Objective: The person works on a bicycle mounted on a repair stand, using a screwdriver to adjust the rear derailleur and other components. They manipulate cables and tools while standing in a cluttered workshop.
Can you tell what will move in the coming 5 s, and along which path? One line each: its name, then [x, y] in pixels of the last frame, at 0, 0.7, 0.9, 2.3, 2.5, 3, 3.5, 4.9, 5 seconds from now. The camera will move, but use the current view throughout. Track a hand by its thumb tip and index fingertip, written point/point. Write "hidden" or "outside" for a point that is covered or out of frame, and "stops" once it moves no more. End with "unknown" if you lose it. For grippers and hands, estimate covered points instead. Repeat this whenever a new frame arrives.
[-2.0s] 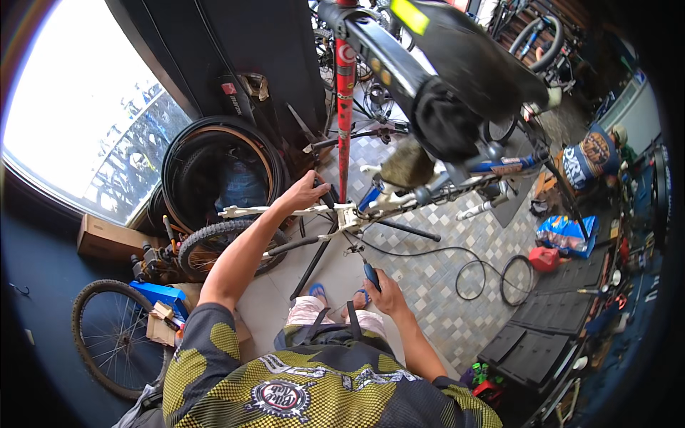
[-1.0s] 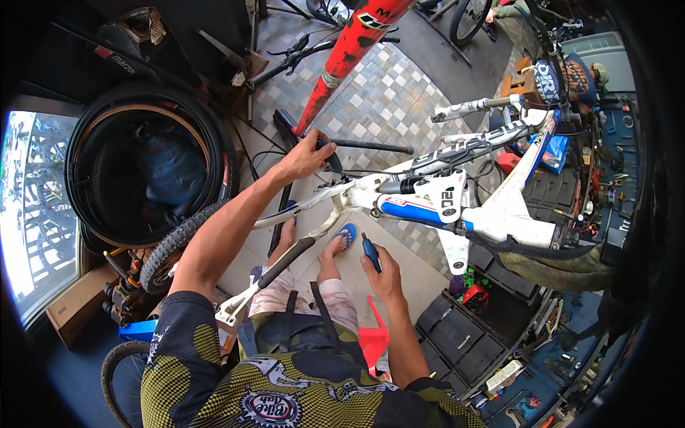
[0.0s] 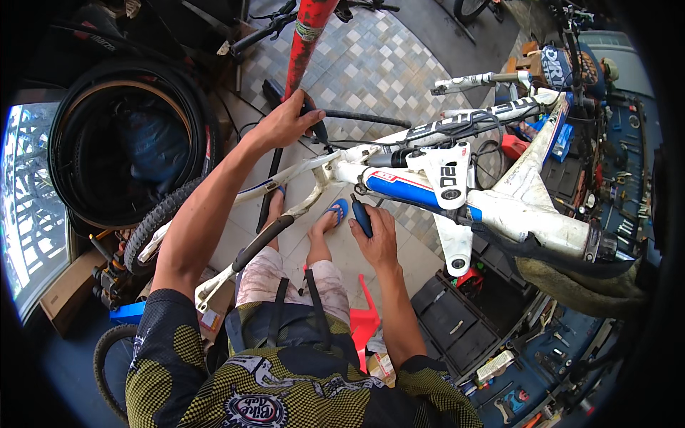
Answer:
blue T-handle hex key, long thick shaft: [362, 217] [354, 212] [352, 212] [350, 209] [350, 205] [351, 204] [345, 206] [340, 226] [352, 226]
left hand: [325, 112]/[310, 110] [328, 125]/[305, 110] [328, 126]/[301, 111] [332, 125]/[313, 104] stops
right hand: [352, 221]/[364, 206] [343, 213]/[356, 197] [344, 213]/[356, 197] [337, 202]/[351, 194] [336, 200]/[350, 194] [337, 199]/[346, 197] [362, 204]/[351, 196] [307, 257]/[300, 250] [360, 267]/[346, 252]

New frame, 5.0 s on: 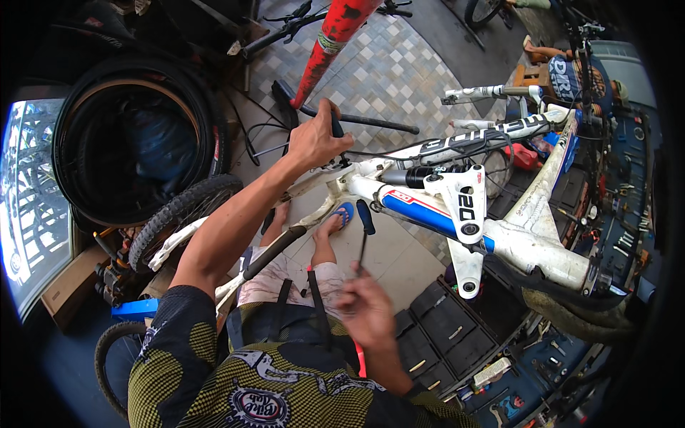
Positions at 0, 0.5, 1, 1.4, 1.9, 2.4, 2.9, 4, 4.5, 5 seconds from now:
blue T-handle hex key, long thick shaft: [364, 238] [389, 227] [346, 225] [389, 230] [345, 226] [376, 213] [375, 241] [344, 221] [371, 211] [388, 223]
right hand: [370, 278]/[356, 263] [456, 240]/[455, 234] [306, 229]/[296, 225] [431, 270]/[432, 241] [295, 244]/[287, 233] [422, 199]/[418, 198] [381, 302]/[379, 283] [299, 243]/[296, 239] [404, 195]/[398, 200] [440, 248]/[441, 254]

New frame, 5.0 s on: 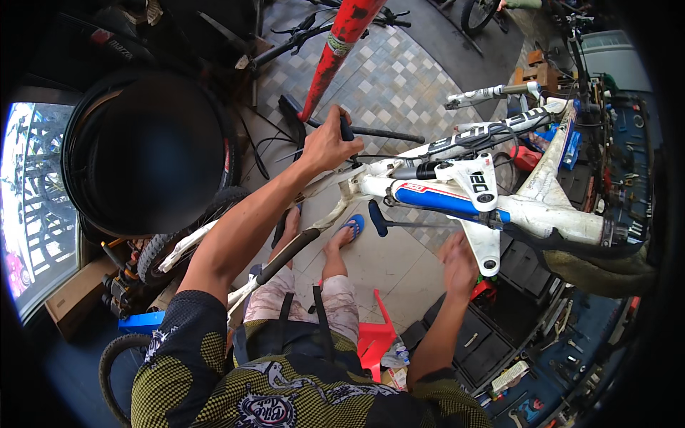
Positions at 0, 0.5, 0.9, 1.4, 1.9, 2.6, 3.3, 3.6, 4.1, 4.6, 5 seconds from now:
blue T-handle hex key, long thick shaft: [400, 225] [364, 243] [379, 218] [402, 217] [381, 243] [380, 243] [354, 238] [390, 243] [395, 218] [359, 227] [389, 246]
right hand: [454, 246]/[455, 252] [332, 304]/[327, 298] [383, 195]/[378, 199] [451, 219]/[448, 218] [377, 296]/[373, 267] [363, 306]/[356, 274] [314, 269]/[307, 255] [436, 282]/[411, 248] [450, 206]/[452, 199] [313, 240]/[311, 238] [420, 280]/[411, 270]

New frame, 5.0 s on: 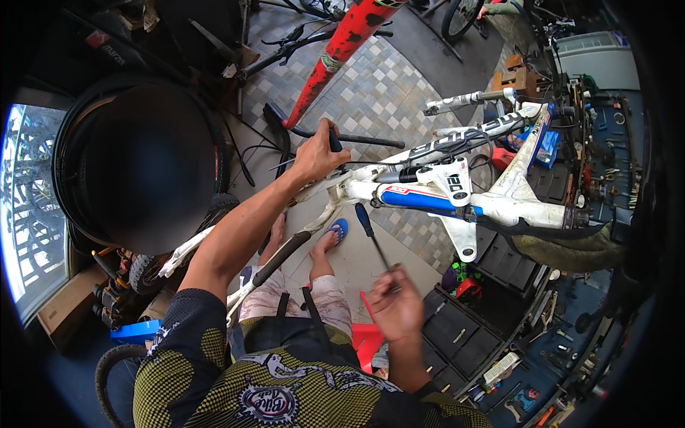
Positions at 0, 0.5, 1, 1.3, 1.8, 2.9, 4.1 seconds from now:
blue T-handle hex key, long thick shaft: [376, 244] [370, 220] [341, 240] [387, 233] [357, 221] [339, 236] [371, 242]
right hand: [406, 274]/[398, 265] [414, 191]/[414, 185] [315, 266]/[295, 263] [447, 267]/[431, 245] [346, 210]/[343, 205] [308, 265]/[301, 253] [375, 274]/[366, 258]

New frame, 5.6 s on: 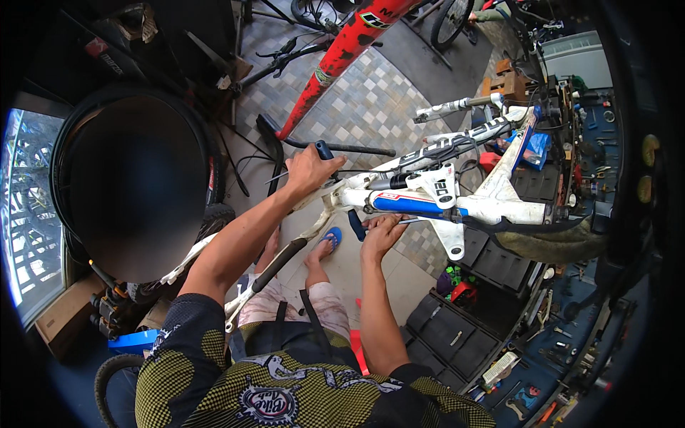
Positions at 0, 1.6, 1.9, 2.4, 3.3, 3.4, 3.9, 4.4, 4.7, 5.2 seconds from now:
blue T-handle hex key, long thick shaft: [375, 224] [374, 224] [373, 220] [368, 221] [364, 197] [370, 197] [370, 286] [389, 290] [397, 291] [383, 293]
blue T-handle hex key, thin shaft: [323, 152] [324, 156] [317, 146] [284, 155] [330, 276] [333, 278] [362, 263] [389, 275] [398, 277] [380, 278]
white bicycle rear swingarm: [280, 232] [280, 232] [280, 232] [280, 232] [280, 232] [280, 232] [280, 232] [252, 229] [254, 228] [290, 271]
left hand: [343, 163]/[319, 161] [342, 164]/[320, 171] [335, 141]/[307, 155] [300, 160]/[276, 160] [344, 285]/[327, 276] [345, 289]/[329, 279] [366, 280]/[358, 268] [227, 306]/[198, 280] [212, 309]/[207, 303] [263, 360]/[254, 358]
right hand: [395, 214]/[394, 209] [392, 209]/[395, 207] [391, 205]/[393, 202] [390, 202]/[385, 203] [373, 184]/[368, 177] [377, 188]/[373, 181] [350, 292]/[351, 266] [385, 292]/[381, 286] [392, 293]/[389, 288] [379, 296]/[376, 290]

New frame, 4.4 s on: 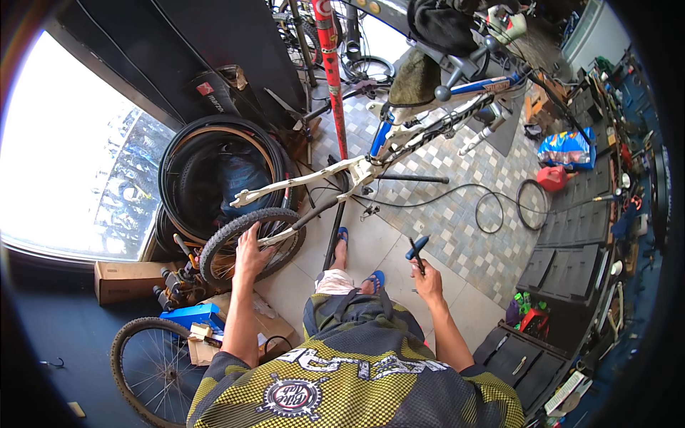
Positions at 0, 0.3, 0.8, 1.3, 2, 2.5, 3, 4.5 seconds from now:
blue T-handle hex key, long thick shaft: [420, 265] [433, 277] [419, 277] [430, 280] stops
blue T-handle hex key, thin shaft: [417, 249] [433, 260] [414, 260] [427, 264] [425, 264] stops
white bicycle rear swingarm: [304, 200] [306, 199] [306, 179] [306, 194] [305, 197] [302, 185] stops
left hand: [273, 250]/[257, 223] [260, 246]/[259, 243] [270, 219]/[265, 210] [255, 243]/[251, 239] [262, 253]/[255, 236] [246, 237]/[244, 231] stops
right hand: [414, 265]/[412, 262] [428, 277]/[426, 274] [414, 278]/[412, 274] [425, 283]/[423, 280] stops

